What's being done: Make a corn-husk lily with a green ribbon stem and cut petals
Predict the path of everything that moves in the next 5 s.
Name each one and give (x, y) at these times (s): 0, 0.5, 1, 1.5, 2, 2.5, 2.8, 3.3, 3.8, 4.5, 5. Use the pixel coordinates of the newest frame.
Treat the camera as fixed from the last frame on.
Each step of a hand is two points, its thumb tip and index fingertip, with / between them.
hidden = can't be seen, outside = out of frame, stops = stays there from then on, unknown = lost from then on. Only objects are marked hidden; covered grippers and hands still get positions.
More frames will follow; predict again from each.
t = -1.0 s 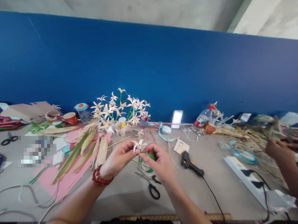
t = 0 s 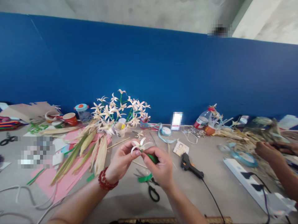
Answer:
green ribbon: (152, 160) (153, 171) (153, 158) (155, 172) (153, 170) (155, 171) (152, 171) (153, 175) stops
right hand: (143, 154)/(144, 159) (142, 153)/(144, 157) (145, 152)/(146, 156) (143, 152)/(142, 152) (143, 151)/(146, 154) (144, 150)/(143, 152) (143, 151)/(144, 153) (143, 152)/(142, 154) (142, 152)/(144, 153) (143, 151)/(145, 156) (145, 153)/(147, 154)

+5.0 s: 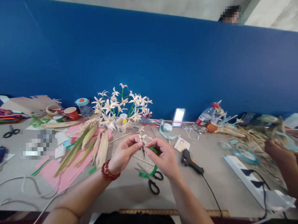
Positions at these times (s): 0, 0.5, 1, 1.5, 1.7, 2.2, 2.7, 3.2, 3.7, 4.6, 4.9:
green ribbon: (155, 169) (153, 170) (153, 167) (154, 166) (153, 166) (151, 170) (153, 169) (152, 171) (150, 177) (151, 174) (148, 175)
left hand: (142, 144)/(139, 144) (141, 145)/(141, 146) (141, 145)/(140, 141) (142, 143)/(142, 142) (142, 144)/(143, 143) (142, 145)/(142, 143) (140, 146)/(139, 144) (141, 147)/(140, 148) (139, 150)/(138, 149) (140, 148)/(140, 149) (141, 149)/(142, 150)
right hand: (146, 148)/(148, 149) (144, 150)/(147, 150) (144, 149)/(147, 152) (145, 148)/(148, 148) (145, 149)/(148, 147) (143, 149)/(146, 150) (141, 149)/(145, 151) (143, 150)/(146, 151) (143, 154)/(143, 154) (142, 153)/(145, 156) (141, 155)/(145, 155)

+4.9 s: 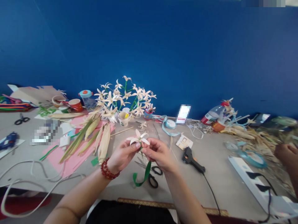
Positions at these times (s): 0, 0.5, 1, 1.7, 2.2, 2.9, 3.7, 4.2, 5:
green ribbon: (148, 170) (148, 168) (146, 171) (141, 171) (147, 166) (152, 165) (150, 151) (152, 153) (149, 151)
left hand: (142, 144)/(143, 145) (140, 143)/(139, 141) (139, 145)/(139, 145) (139, 146)/(139, 147) (139, 144)/(139, 143) (139, 145)/(137, 145) (139, 144)/(138, 144) (141, 149)/(139, 150) (139, 145)/(136, 145)

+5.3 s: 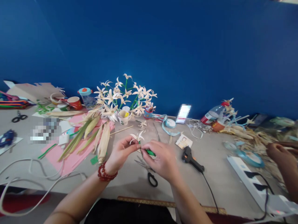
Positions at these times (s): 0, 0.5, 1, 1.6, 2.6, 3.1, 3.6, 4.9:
green ribbon: (151, 153) (153, 153) (154, 168) (152, 156) (152, 167) stops

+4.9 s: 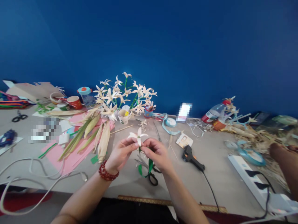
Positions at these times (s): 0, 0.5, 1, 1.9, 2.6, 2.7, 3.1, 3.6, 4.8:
white corn-husk lily: (139, 138) (138, 136) (141, 134) (140, 138) (139, 134) (140, 135) (140, 138) (145, 146) (149, 144)
green ribbon: (150, 165) (145, 163) (146, 163) (151, 167) (152, 168) (152, 168) (150, 165) (147, 168) (146, 172)
left hand: (139, 144)/(140, 143) (139, 142)/(138, 143) (142, 144)/(141, 140) (140, 147)/(140, 145) (140, 144)/(140, 142) (140, 144)/(140, 143) (140, 147)/(139, 146) (143, 156)/(142, 152) (144, 151)/(145, 152)
right hand: (142, 147)/(144, 150) (140, 146)/(141, 147) (144, 145)/(144, 148) (145, 150)/(145, 151) (146, 147)/(148, 148) (147, 148)/(148, 149) (149, 150)/(149, 150) (144, 154)/(146, 154) (147, 149)/(148, 151)

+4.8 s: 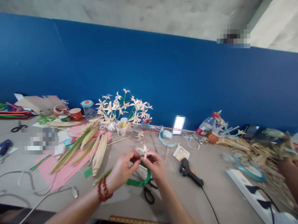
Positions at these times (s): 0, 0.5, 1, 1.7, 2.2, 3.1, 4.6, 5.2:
white corn-husk lily: (144, 153) (147, 152) (144, 154) (148, 154) (150, 155) (151, 153) (149, 155) (151, 154)
green ribbon: (141, 182) (142, 182) (142, 187) (138, 180) (137, 180) (146, 183) (144, 176) (143, 171)

